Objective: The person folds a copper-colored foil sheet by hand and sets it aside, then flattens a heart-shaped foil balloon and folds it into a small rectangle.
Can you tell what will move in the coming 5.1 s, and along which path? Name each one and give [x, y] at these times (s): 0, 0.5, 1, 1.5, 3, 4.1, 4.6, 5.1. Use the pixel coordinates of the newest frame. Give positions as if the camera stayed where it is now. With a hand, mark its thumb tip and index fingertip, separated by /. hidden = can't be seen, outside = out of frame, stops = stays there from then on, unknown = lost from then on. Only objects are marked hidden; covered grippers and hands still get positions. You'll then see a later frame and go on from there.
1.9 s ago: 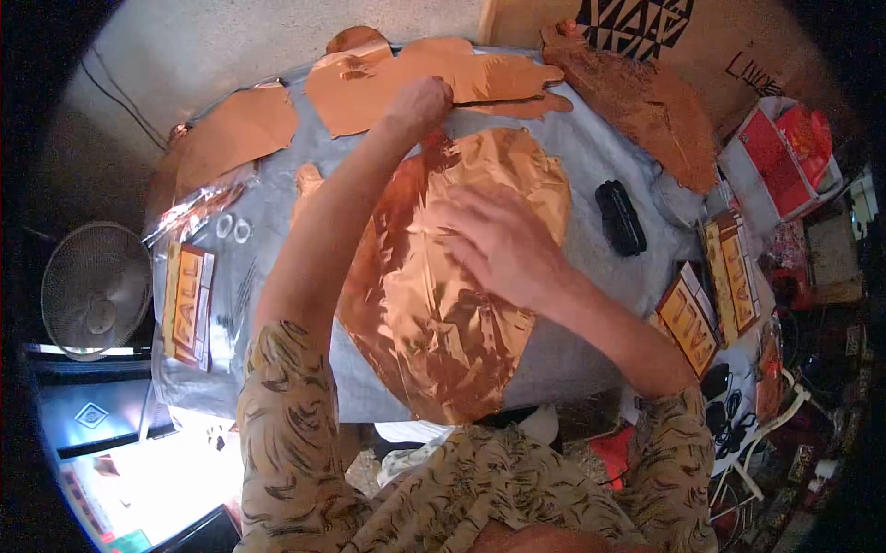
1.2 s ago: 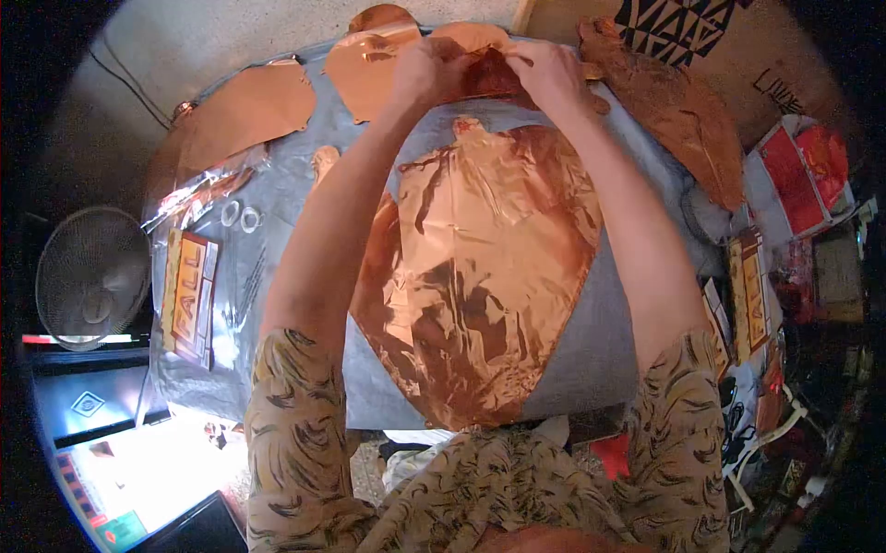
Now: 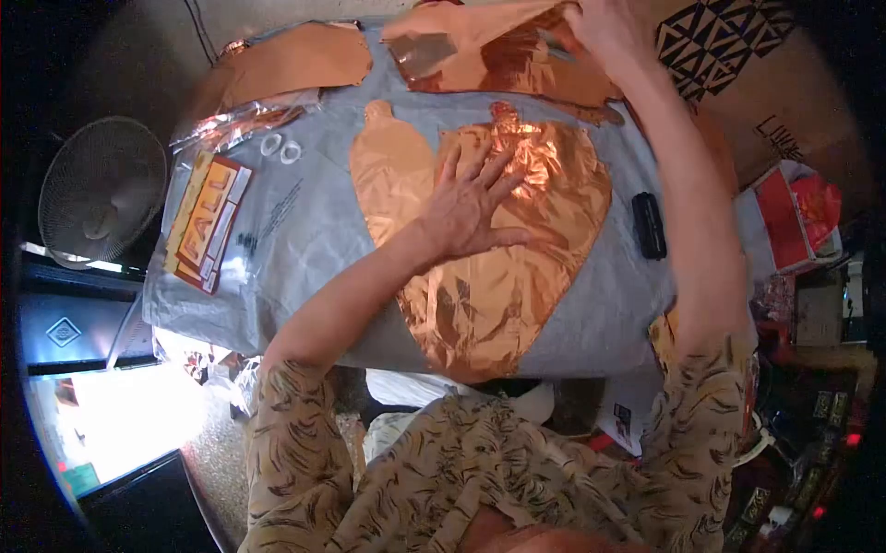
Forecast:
copper leaf-shaped foil sheet: [498, 39] [520, 213] [522, 253] [509, 267] [487, 288] [476, 262] stops
left hand: [528, 239]/[522, 166] [523, 230]/[511, 158] [505, 194]/[507, 154] [463, 260]/[464, 223] [457, 266]/[466, 228] [478, 121]/[449, 116] [487, 142]/[470, 124] [491, 146]/[474, 124]
right hand: [579, 12]/[577, 3] [592, 268]/[598, 259] [509, 260]/[522, 215] [491, 251]/[502, 205] [488, 261]/[491, 243] [488, 234]/[489, 195] [482, 234]/[484, 197] [480, 236]/[485, 198]

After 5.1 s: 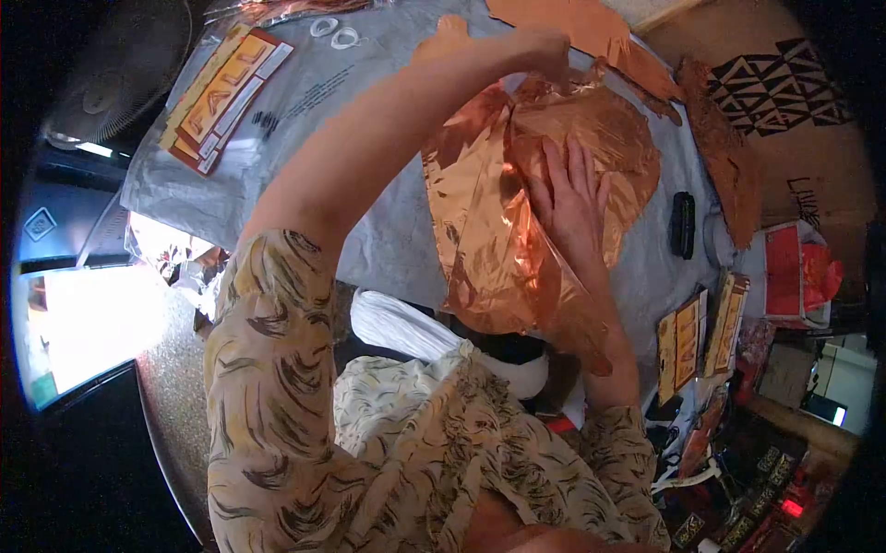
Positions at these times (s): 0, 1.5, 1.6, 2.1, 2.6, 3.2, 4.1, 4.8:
copper leaf-shaped foil sheet: [512, 207] [511, 197] [510, 196] [509, 191] [509, 189] [509, 194] hidden [527, 207]
left hand: [562, 96]/[549, 71] [536, 74]/[532, 67] [532, 74]/[532, 68] [523, 69]/[532, 64] [530, 69]/[534, 62] [531, 72]/[529, 64] unknown
right hand: [534, 178]/[549, 142] [516, 209]/[532, 163] [514, 208]/[532, 162] [509, 197]/[526, 151] [508, 186]/[527, 142] [508, 185]/[527, 139] unknown

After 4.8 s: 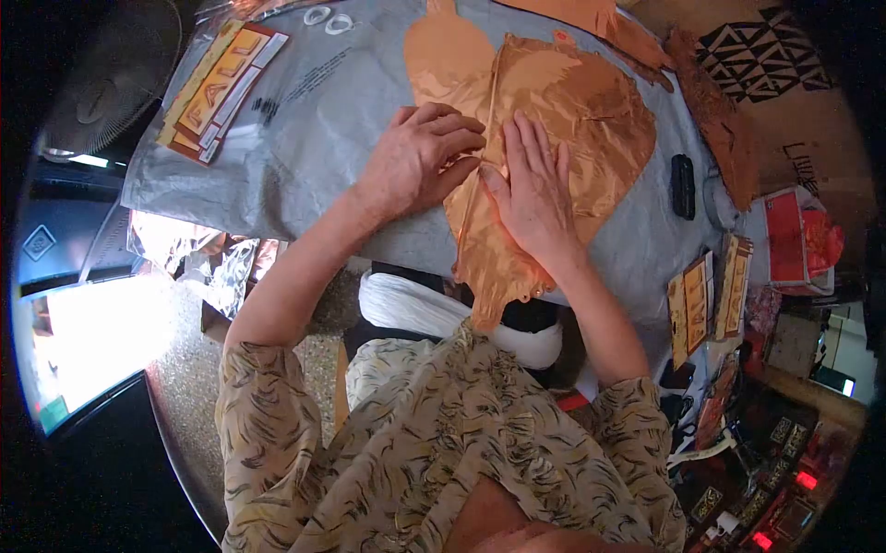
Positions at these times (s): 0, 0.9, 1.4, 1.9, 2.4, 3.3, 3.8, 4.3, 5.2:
copper heart-shaped foil balloon: [519, 145] [519, 145] [519, 145] [519, 145] [519, 145] [519, 145] [547, 170] [540, 158] [520, 149]
left hand: [471, 162]/[476, 145] [482, 117]/[491, 93] [479, 118]/[494, 94] [481, 116]/[494, 92] [482, 115]/[496, 94] [446, 112]/[427, 93] [473, 120]/[442, 96] [474, 113]/[435, 88] [407, 62]/[385, 49]

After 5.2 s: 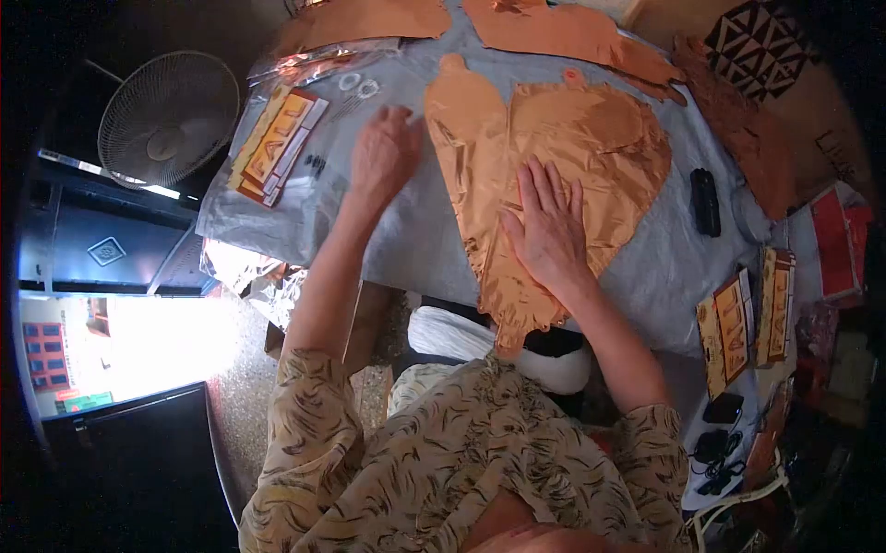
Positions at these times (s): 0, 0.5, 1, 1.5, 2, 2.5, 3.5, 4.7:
copper heart-shaped foil balloon: [526, 187] [531, 191] [552, 192] [564, 188] [556, 191] [556, 191] [549, 194] [563, 201]
left hand: [420, 121]/[403, 111] [478, 145]/[445, 139] [486, 117]/[500, 137] [519, 157]/[537, 127] [520, 164]/[535, 132] [528, 177]/[540, 140] [526, 211]/[541, 141] [526, 252]/[548, 168]
right hand: [506, 213]/[527, 166] [504, 213]/[526, 167] [507, 212]/[523, 167] [513, 220]/[527, 176] [518, 220]/[526, 176] [515, 267]/[512, 238] [501, 294]/[478, 261] [556, 195]/[554, 157]

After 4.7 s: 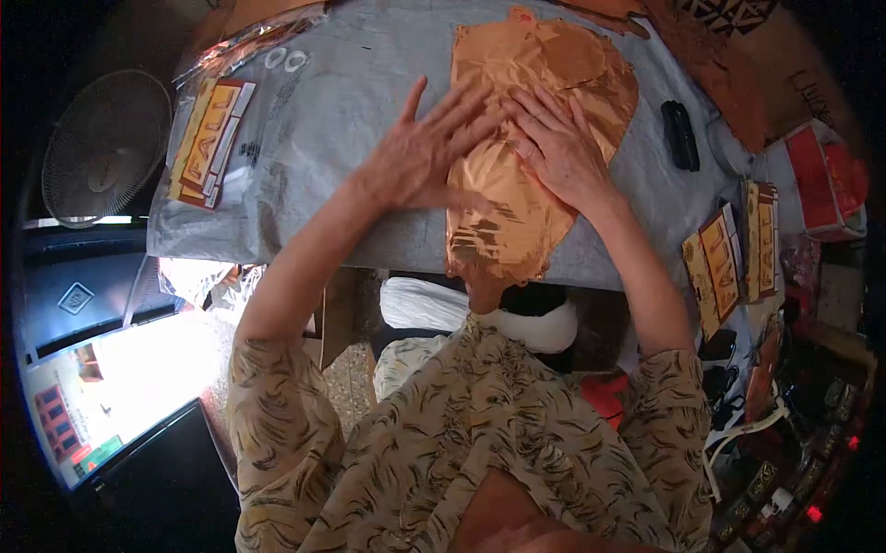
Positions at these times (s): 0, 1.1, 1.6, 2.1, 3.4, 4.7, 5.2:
left hand: [489, 206]/[502, 110] [519, 126]/[509, 66] [520, 125]/[528, 79] [519, 127]/[522, 81] [517, 126]/[532, 84] [504, 114]/[514, 73] [522, 107]/[535, 81]
right hand: [516, 139]/[508, 98] [517, 141]/[512, 100] [614, 70]/[632, 81] [591, 20]/[604, 31] [568, 103]/[563, 67] [540, 103]/[536, 70] [544, 105]/[537, 73]

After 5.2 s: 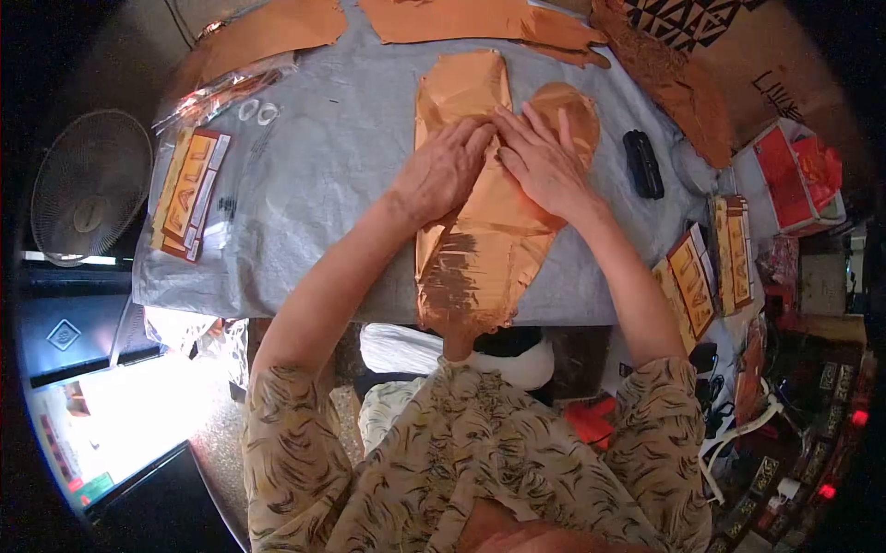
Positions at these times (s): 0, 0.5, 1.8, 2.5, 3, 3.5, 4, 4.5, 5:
left hand: [483, 157]/[495, 129] [480, 156]/[490, 130] [477, 160]/[490, 127] [481, 153]/[491, 111] [441, 169]/[439, 122] [450, 180]/[468, 141] [452, 186]/[468, 143] [449, 275]/[453, 205] [492, 150]/[494, 103]
right hand: [505, 152]/[498, 118] [529, 157]/[519, 122] [507, 87]/[501, 63] [493, 149]/[499, 109] [494, 147]/[500, 106] [488, 152]/[484, 113] stops

